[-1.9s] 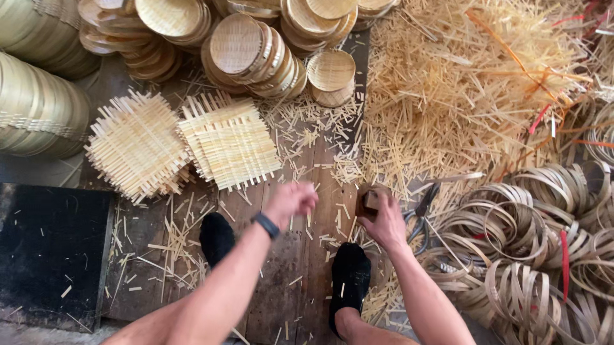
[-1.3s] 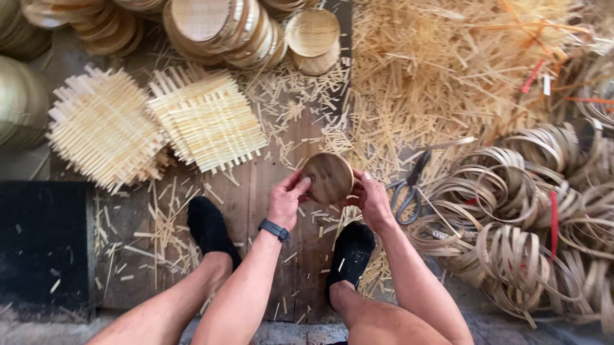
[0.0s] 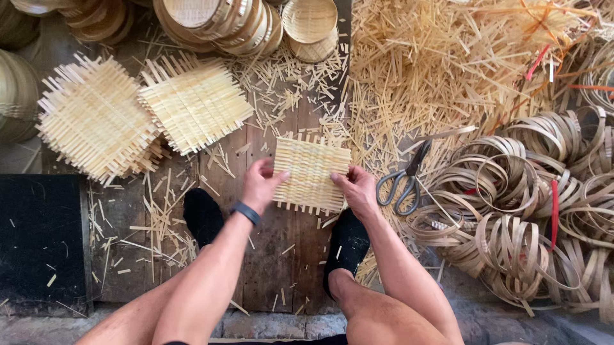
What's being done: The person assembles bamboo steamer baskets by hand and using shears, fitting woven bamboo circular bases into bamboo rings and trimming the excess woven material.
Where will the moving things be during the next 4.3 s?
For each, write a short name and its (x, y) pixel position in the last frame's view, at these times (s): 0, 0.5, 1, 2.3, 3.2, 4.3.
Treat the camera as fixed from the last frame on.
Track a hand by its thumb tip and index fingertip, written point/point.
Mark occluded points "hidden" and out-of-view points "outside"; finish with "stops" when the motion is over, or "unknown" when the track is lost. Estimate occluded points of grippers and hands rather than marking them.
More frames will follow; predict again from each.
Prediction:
bamboo ring: hidden hidden hidden (368, 172) (340, 247) (317, 189)
left hand: (286, 174)/(268, 160) (286, 174)/(280, 168) (287, 171)/(281, 167) (325, 135)/(336, 130) (313, 172)/(321, 208) (291, 148)/(288, 160)
right hand: (333, 176)/(336, 170) (332, 168)/(337, 160) (310, 180)/(306, 158) (406, 163)/(397, 167) (337, 213)/(325, 197) (357, 157)/(349, 175)

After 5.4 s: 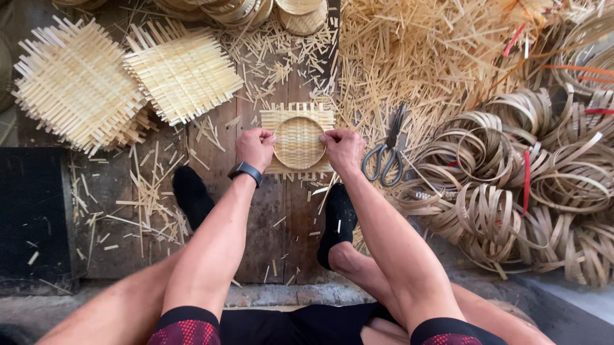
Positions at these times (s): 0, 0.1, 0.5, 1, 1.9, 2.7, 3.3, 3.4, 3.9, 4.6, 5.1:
round wooden mold with block handle: hidden hidden hidden hidden hidden hidden (299, 146) (297, 145) (305, 139) (314, 144) (314, 139)
woven bamboo mat: (298, 141) (298, 141) (298, 141) (298, 141) (310, 137) (304, 137) (301, 141) (298, 140) (307, 134) (315, 140) (316, 137)
bamboo ring: (299, 143) (299, 143) (299, 144) (300, 143) (308, 140) (303, 139) (299, 146) (297, 145) (305, 139) (314, 143) (314, 140)
large metal shears: (389, 149) (389, 149) (389, 149) (389, 149) (389, 149) (389, 149) (387, 148) (387, 151) (371, 157) (354, 158) (359, 150)
left hand: (274, 137)/(270, 136) (274, 138)/(270, 136) (276, 138)/(271, 133) (274, 139)/(271, 134) (311, 110)/(304, 115) (301, 124)/(303, 113) (310, 158)/(305, 135) (309, 152)/(310, 132) (312, 155)/(312, 132) (316, 156)/(315, 132) (306, 150)/(319, 131)
right hand: (323, 136)/(327, 133) (324, 136)/(328, 133) (323, 138)/(328, 135) (322, 142)/(328, 140) (313, 152)/(311, 165) (414, 112)/(427, 113) (373, 169)/(395, 163) (376, 169)/(387, 166) (348, 175)/(352, 170) (359, 173)/(377, 164) (371, 159)/(382, 157)

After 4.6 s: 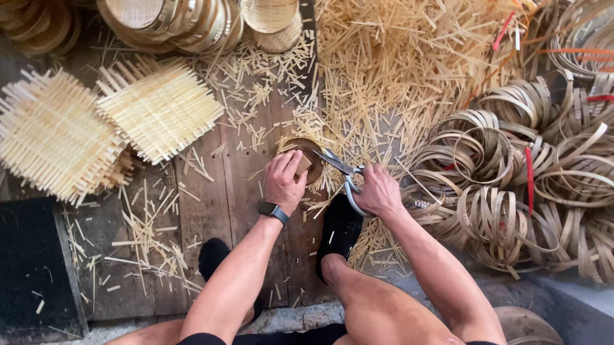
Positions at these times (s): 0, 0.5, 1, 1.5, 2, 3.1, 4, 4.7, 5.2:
round wooden mold with block handle: (301, 162) (301, 157) (300, 162) (297, 160) (298, 160) (298, 162) (300, 165) (306, 175) (301, 170)
woven bamboo mat: (301, 158) (302, 155) (300, 160) (297, 159) (298, 159) (298, 162) (300, 165) (307, 176) (301, 171)
bamboo ring: (301, 161) (301, 158) (300, 163) (297, 161) (298, 161) (298, 162) (300, 165) (307, 176) (301, 171)
large metal shears: (345, 171) (350, 161) (346, 163) (352, 162) (344, 159) (350, 159) (369, 146) stops
left hand: (304, 174)/(299, 151) (293, 170)/(303, 150) (304, 171)/(295, 147) (298, 171)/(301, 149) (307, 175)/(295, 151) (301, 175)/(298, 151) (290, 154)/(281, 139) (289, 159)/(289, 155) (288, 180)/(291, 177)
right hand: (352, 186)/(370, 174) (363, 169)/(375, 165) (363, 171)/(372, 161) (359, 173)/(377, 162) (352, 171)/(369, 155) (362, 167)/(377, 159) (369, 168)/(389, 154) (325, 161)/(326, 162) (319, 178)/(322, 183)

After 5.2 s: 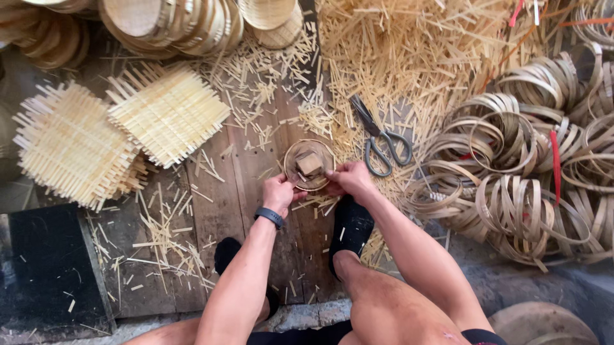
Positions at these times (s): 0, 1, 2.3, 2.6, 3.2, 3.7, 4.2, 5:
round wooden mold with block handle: (309, 164) (332, 174) (306, 159) (306, 161) hidden hidden hidden hidden
woven bamboo mat: (309, 165) outside hidden hidden hidden hidden hidden hidden
bamboo ring: (309, 165) outside hidden hidden hidden hidden hidden hidden
woven bamboo mat: (171, 115) (171, 115) (198, 128) (172, 86) (306, 160) (312, 147) stops
woven bamboo mat: hidden hidden (197, 128) (185, 125) stops
left hand: (297, 174)/(300, 171) (195, 88)/(213, 80) (203, 140)/(198, 152) (170, 126)/(176, 124) (279, 167)/(270, 157) (279, 154)/(271, 143) (262, 132)/(248, 123) (290, 129)/(323, 169)
right hand: (328, 171)/(331, 177) (341, 168)/(339, 173) (326, 166)/(323, 167) (344, 153)/(339, 156) (331, 165)/(332, 156) (383, 145)/(392, 137) (536, 141)/(554, 141) (314, 187)/(322, 169)

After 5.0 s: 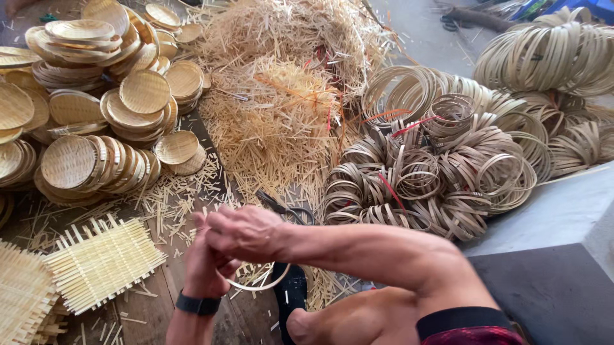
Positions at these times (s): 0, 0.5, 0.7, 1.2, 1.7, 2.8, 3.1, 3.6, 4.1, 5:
woven bamboo mat: (223, 213) (223, 213) (223, 213) (223, 213) (223, 213) (223, 213) (223, 213) (230, 229) (225, 231) (237, 237)
bamboo ring: (253, 261) (201, 238) (209, 248) (215, 249) (227, 249) (230, 249) (231, 249) (234, 242) (230, 245) (237, 251)
left hand: (193, 215)/(224, 234) (154, 233)/(165, 234) (179, 235)/(182, 252) (184, 233)/(189, 244) (205, 254)/(201, 245) (205, 253)/(202, 252) (208, 252)/(203, 251) (225, 221)/(228, 221) (225, 222)/(224, 235) (237, 268)/(233, 246)
right hand: (219, 244)/(221, 232) (230, 202)/(222, 218) (225, 217)/(231, 233) (228, 216)/(236, 233) (243, 234)/(244, 228) (247, 236)/(249, 232) (247, 235)/(248, 232) (235, 266)/(236, 276) (239, 225)/(247, 232) (293, 233)/(300, 221)

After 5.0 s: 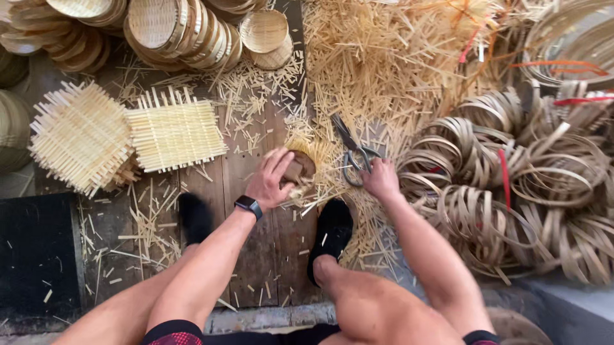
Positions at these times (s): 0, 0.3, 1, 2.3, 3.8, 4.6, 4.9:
round wooden mold with block handle: (296, 170) (300, 159) (294, 155) (295, 162) stops
large metal shears: (355, 153) (355, 157) (334, 180) (335, 160) stops
woven bamboo mat: (299, 165) (302, 155) (296, 148) (296, 159) (289, 164) stops
bamboo ring: (296, 171) (300, 159) (294, 154) (295, 163) stops
left hand: (291, 186)/(294, 164) (299, 176)/(300, 153) (302, 165)/(284, 149) (299, 175)/(295, 151) (294, 175)/(283, 152) (294, 174)/(288, 153) (291, 175)/(294, 155)
right hand: (360, 171)/(373, 162) (359, 177)/(368, 166) (328, 192)/(351, 190) (352, 169)/(363, 157) (349, 168)/(364, 155) (346, 169)/(363, 157) (352, 167)/(362, 163)

